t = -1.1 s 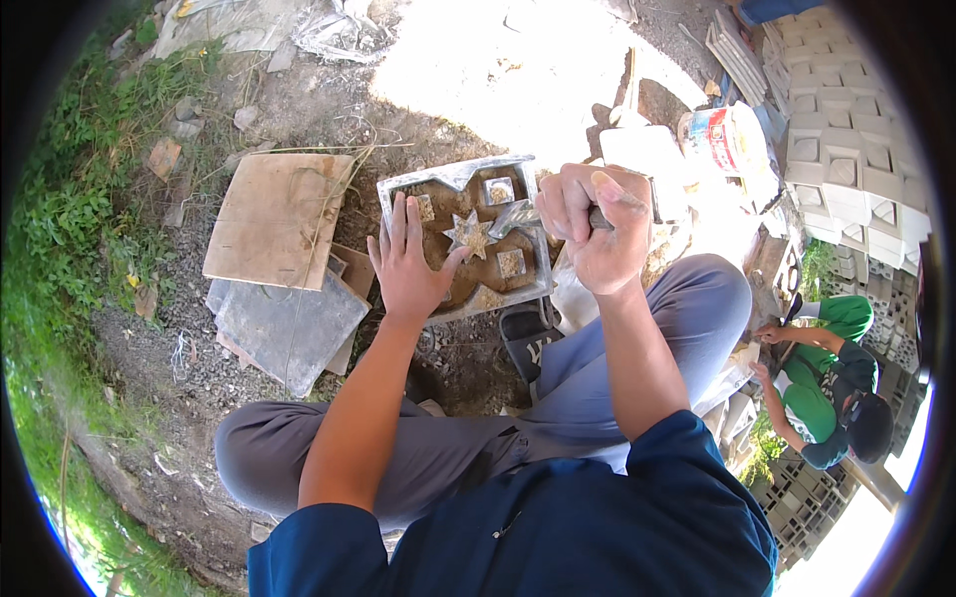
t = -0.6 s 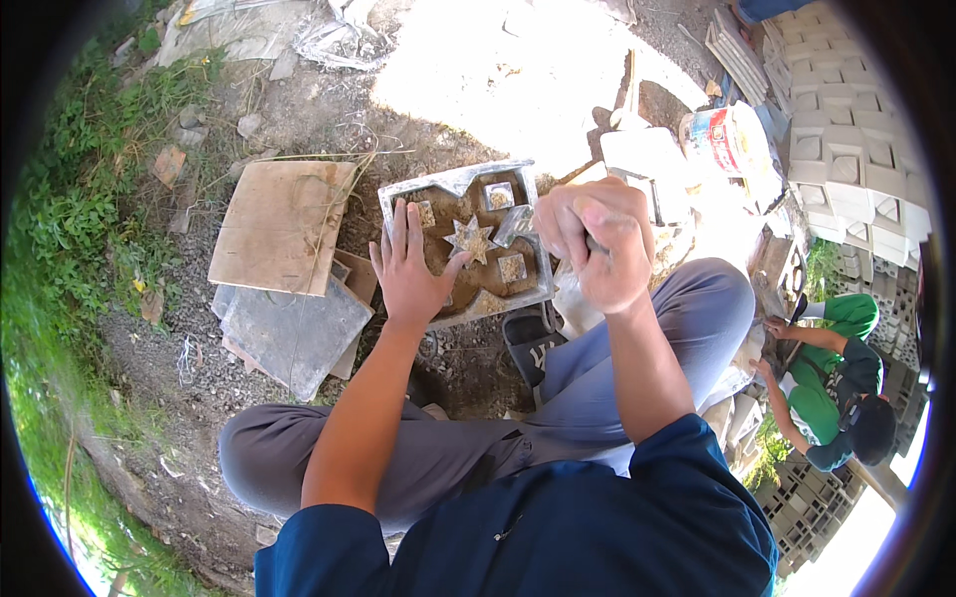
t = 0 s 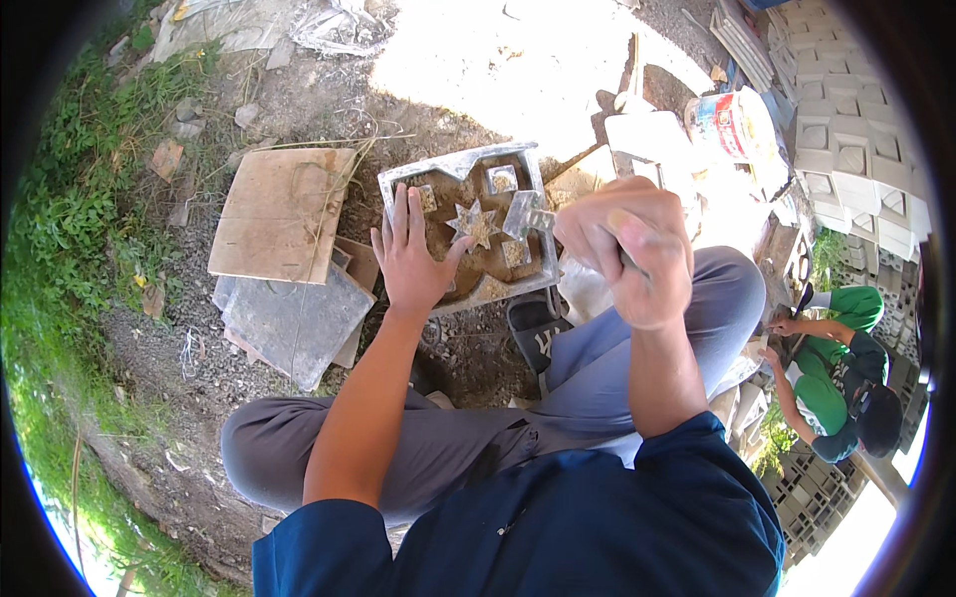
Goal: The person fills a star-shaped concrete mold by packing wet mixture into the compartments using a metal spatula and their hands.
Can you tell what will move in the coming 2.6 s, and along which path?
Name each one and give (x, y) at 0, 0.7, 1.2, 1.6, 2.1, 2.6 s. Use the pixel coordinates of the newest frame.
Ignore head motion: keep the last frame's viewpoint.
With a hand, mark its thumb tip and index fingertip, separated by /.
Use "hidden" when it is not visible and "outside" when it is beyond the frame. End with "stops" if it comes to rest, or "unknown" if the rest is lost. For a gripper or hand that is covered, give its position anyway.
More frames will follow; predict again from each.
metal tamping spatula: (548, 221) (528, 203) (455, 183) (476, 172) (454, 175) (420, 174)
left hand: (470, 247)/(414, 198) (468, 243)/(410, 192) (472, 240)/(413, 189) (477, 250)/(419, 200) (475, 247)/(408, 197) (469, 235)/(398, 186)
right hand: (621, 224)/(624, 265) (692, 171)/(662, 241) (540, 151)/(555, 208) (620, 140)/(602, 211) (571, 148)/(547, 212) (480, 126)/(480, 197)

